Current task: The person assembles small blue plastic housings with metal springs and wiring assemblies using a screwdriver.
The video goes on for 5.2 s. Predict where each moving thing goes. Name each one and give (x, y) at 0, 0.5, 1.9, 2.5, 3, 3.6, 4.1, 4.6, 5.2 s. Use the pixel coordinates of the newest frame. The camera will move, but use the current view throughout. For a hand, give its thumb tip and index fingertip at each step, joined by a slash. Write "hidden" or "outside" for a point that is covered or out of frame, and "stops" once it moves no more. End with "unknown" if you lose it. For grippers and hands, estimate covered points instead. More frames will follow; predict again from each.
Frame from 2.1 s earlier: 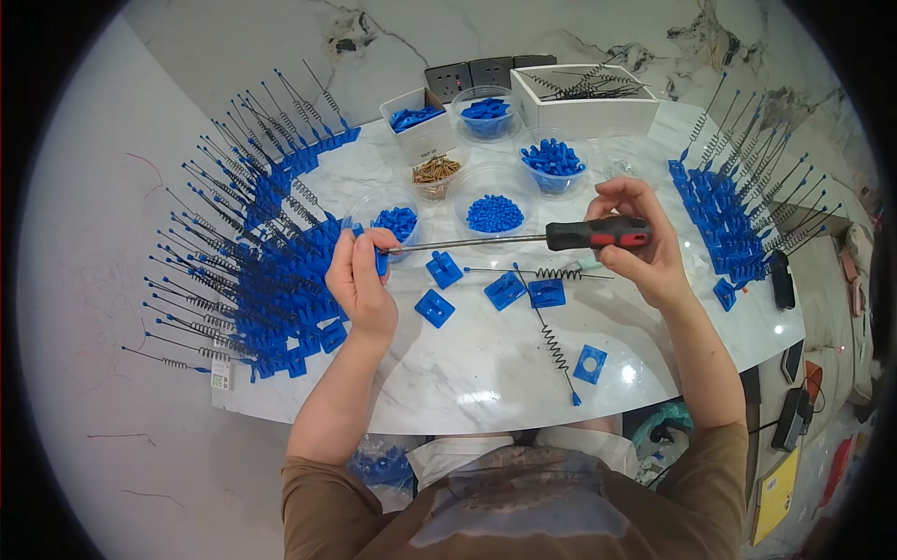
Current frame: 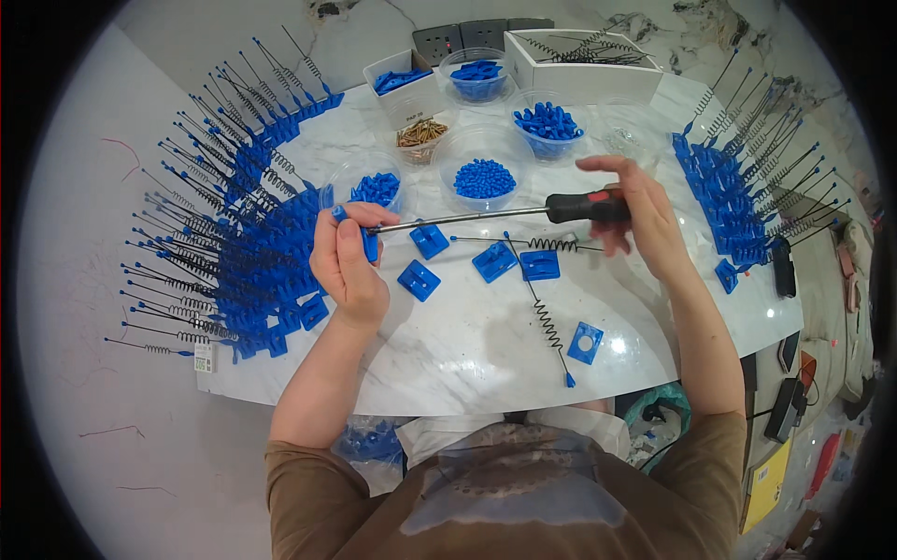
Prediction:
screwdriver with black and red handle: (552, 209) (565, 199) (565, 204) (566, 184) (584, 212) (563, 190) (589, 204) (581, 186) (582, 203)
blue square plastic base: (370, 244) (381, 250) (377, 254) (389, 254) (400, 255) (383, 251) (406, 256) (397, 261) (394, 258)
short blue plastic stem: (341, 214) (353, 221) (343, 230) (359, 231) (370, 231) (351, 232) (379, 238) (369, 238) (363, 241)
brass screw: (373, 231) (384, 239) (378, 241) (391, 242) (402, 242) (384, 240) (407, 244) (400, 248) (396, 245)
left hand: (344, 221)/(366, 225) (354, 232)/(377, 228) (347, 238)/(372, 231) (364, 238)/(380, 231) (372, 238)/(387, 230) (358, 240)/(374, 230) (380, 241)/(394, 231) (372, 244)/(386, 236) (369, 246)/(383, 238)
right hand: (618, 164)/(586, 159) (641, 164)/(608, 134) (645, 149)/(604, 152) (638, 164)/(616, 138) (678, 151)/(640, 163) (616, 177)/(605, 148) (666, 145)/(620, 125) (640, 158)/(622, 135) (671, 141)/(626, 150)

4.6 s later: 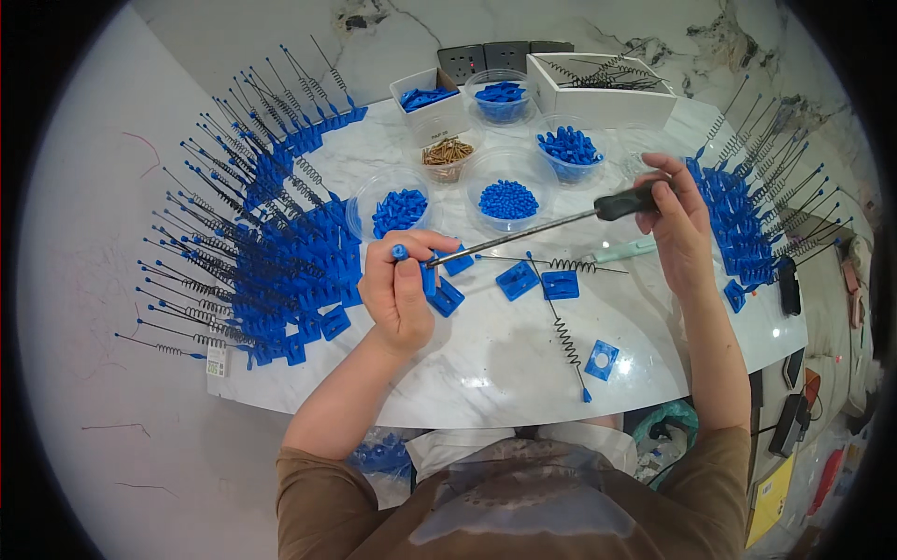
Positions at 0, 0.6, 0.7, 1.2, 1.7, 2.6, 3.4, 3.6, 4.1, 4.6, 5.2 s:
screwdriver with black and red handle: (600, 210) (601, 226) (594, 226) (592, 209) (595, 227) (583, 234) (580, 240) (584, 227) (577, 233) (584, 213) (588, 218)
blue square plastic base: (428, 277) (425, 274) (420, 278) (424, 277) (424, 279) (410, 264) (398, 254) (404, 253) (400, 261) (410, 262) (409, 260)
short blue plastic stem: (401, 253) (395, 256) (388, 263) (396, 256) (393, 263) (377, 242) (370, 224) (377, 223) (369, 235) (382, 234) (380, 234)
brass screw: (430, 265) (427, 262) (424, 265) (427, 264) (427, 268) (412, 253) (401, 244) (407, 244) (403, 252) (413, 253) (412, 251)
left hand: (404, 260)/(417, 252) (401, 261)/(413, 254) (397, 265)/(409, 258) (400, 263)/(411, 255) (397, 268)/(410, 258) (385, 250)/(402, 241) (372, 232)/(391, 228) (378, 232)/(397, 231) (373, 241)/(393, 236) (386, 243)/(403, 239) (384, 242)/(401, 239)
right hand: (656, 184)/(639, 161) (685, 168)/(643, 176) (665, 167)/(623, 180) (654, 196)/(638, 165) (662, 171)/(625, 184) (631, 194)/(609, 198) (624, 236)/(620, 202) (630, 222)/(633, 179) (644, 189)/(615, 185) (668, 199)/(639, 164) (651, 189)/(634, 170)

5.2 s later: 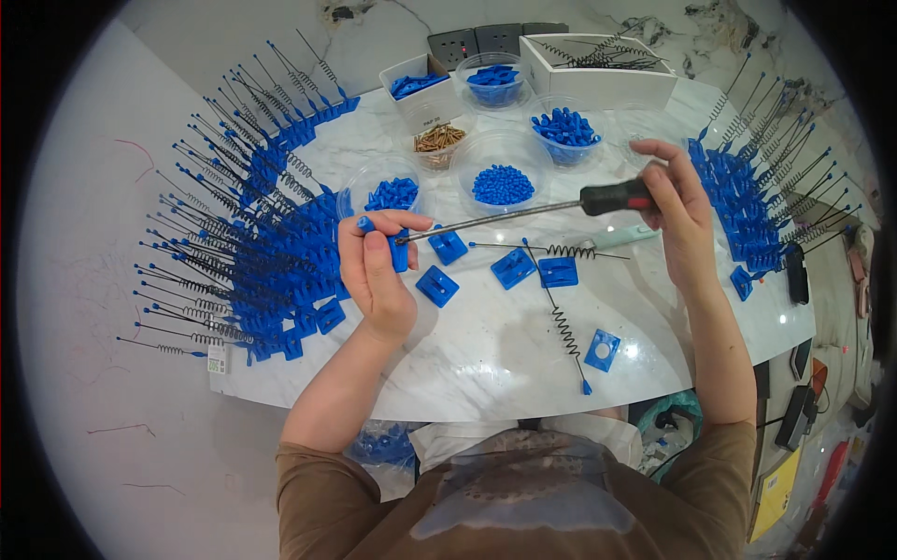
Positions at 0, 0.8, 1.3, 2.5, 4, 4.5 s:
screwdriver with black and red handle: (586, 202) (585, 211) (586, 186) (553, 215) stops
blue square plastic base: (398, 251) (406, 252) (412, 244) (515, 292) (527, 299) (527, 306)
short blue plastic stem: (367, 225) (373, 228) (386, 218) (499, 269) (518, 277) (513, 297)
brass screw: (401, 241) (408, 241) (417, 231) (520, 290) (543, 292) (544, 291)
left hand: (372, 233)/(389, 229) (379, 236)/(398, 231) (388, 227)/(407, 225) (496, 282)/(528, 270) (519, 314)/(523, 277) (518, 319)/(525, 288)
right hand: (651, 170)/(634, 151) (650, 164)/(619, 172) (642, 187)/(639, 139) (596, 235)/(593, 219) (557, 300)/(559, 287) (551, 312)/(556, 301)

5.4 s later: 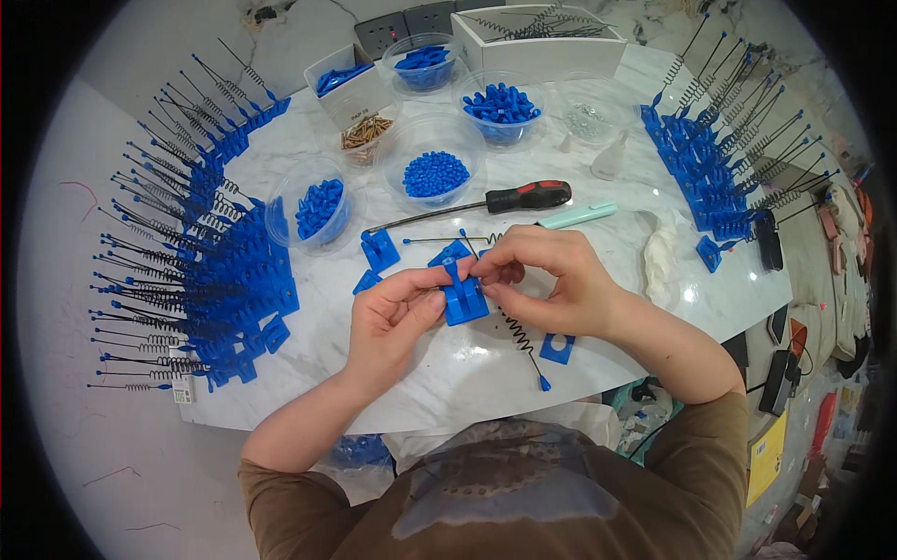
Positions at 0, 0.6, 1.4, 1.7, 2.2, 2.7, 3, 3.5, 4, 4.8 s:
blue square plastic base: (464, 301) (459, 301) (480, 322) stops
short blue plastic stem: (453, 273) (450, 274) (451, 220) stops
brass screw: (484, 284) (483, 288) hidden hidden (505, 222) stops
left hand: (435, 300)/(452, 275) (432, 298)/(450, 276) (460, 324)/(481, 305) (449, 323)/(484, 306) (445, 321)/(481, 302) (436, 312)/(437, 246) (445, 369)/(445, 233) (447, 389)/(446, 238) (432, 347)/(404, 238) (413, 267)/(399, 231)
right hand: (497, 292)/(486, 275) (506, 292)/(510, 279) (521, 240)/(520, 228) (527, 227)/(525, 218) (536, 212)/(532, 204) (516, 230)/(519, 218) (468, 312)/(477, 290) (471, 297)/(467, 284) (513, 239)/(517, 223) (559, 285)/(561, 278)

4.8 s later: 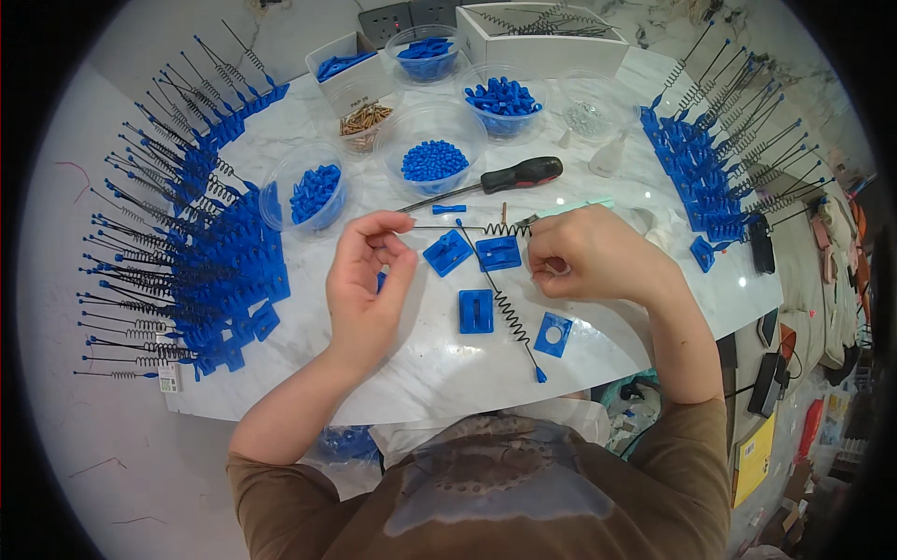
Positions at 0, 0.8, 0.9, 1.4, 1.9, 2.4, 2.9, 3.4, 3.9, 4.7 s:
screwdriver with black and red handle: (486, 183) (486, 183) (486, 183) (486, 183) (494, 185) (538, 166) (509, 214) (515, 210) (529, 205) (510, 217)
blue plastic base with upright stem: (447, 252) (443, 268) (445, 266) (401, 249) (402, 234) (309, 226) (301, 240) (308, 234) (319, 230) (295, 232)
left hand: (410, 255)/(397, 217) (440, 275)/(441, 250) (441, 273)/(440, 253) (397, 247)/(399, 234) (384, 241)/(398, 209) (279, 229)/(294, 207) (275, 231)/(289, 218) (283, 222)/(299, 213) (301, 219)/(316, 209) (270, 222)/(284, 212)
right hand: (555, 278)/(558, 272) (545, 244)/(550, 235) (555, 211)/(557, 205) (563, 179)/(547, 151) (534, 195)/(527, 167) (586, 194)/(592, 161) (571, 230)/(570, 193) (574, 226)/(571, 191) (563, 192)/(559, 199) (545, 220)/(538, 183)

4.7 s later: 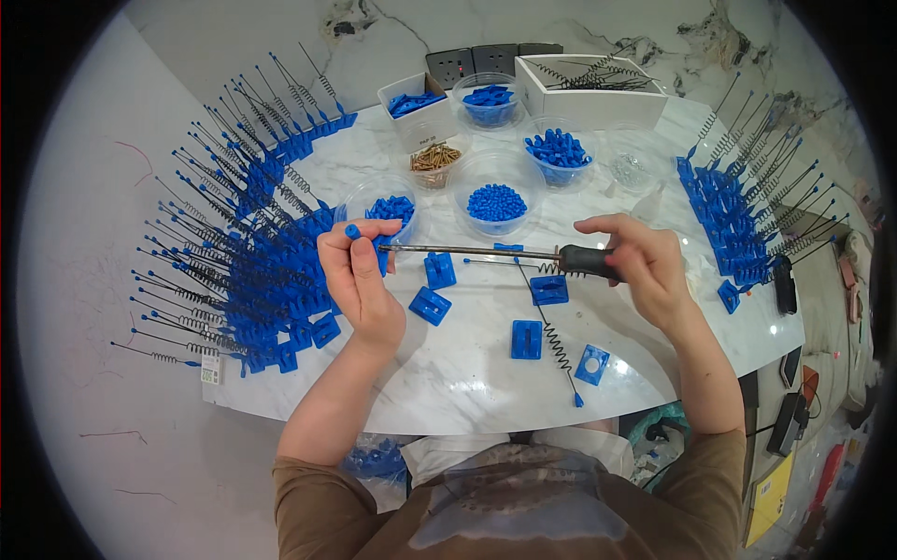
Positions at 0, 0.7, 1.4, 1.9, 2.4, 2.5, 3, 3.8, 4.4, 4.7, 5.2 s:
screwdriver with black and red handle: (565, 258) (565, 238) (570, 232) (566, 207) (585, 239) (580, 237) (590, 226) (586, 228) (566, 216) (591, 236) (571, 224)
blue plastic base with upright stem: (380, 252) (384, 251) (393, 257) (390, 255) (406, 262) (403, 263) (409, 288) (408, 278) (398, 263) (417, 265) (389, 269)
left hand: (356, 240)/(368, 233) (364, 245)/(374, 236) (370, 252)/(382, 241) (372, 249)/(383, 236) (401, 265)/(401, 245) (398, 264)/(396, 244) (406, 289)/(396, 266) (402, 277)/(402, 257) (384, 260)/(384, 242) (403, 264)/(402, 246) (380, 264)/(378, 247)
right hand: (593, 262)/(588, 230) (621, 201)/(600, 193) (655, 172)/(607, 178) (632, 202)/(618, 171) (679, 186)/(664, 221) (657, 179)/(624, 195) (640, 186)/(624, 171) (654, 173)/(612, 184) (641, 205)/(617, 178) (660, 184)/(632, 190) (631, 194)/(611, 183)

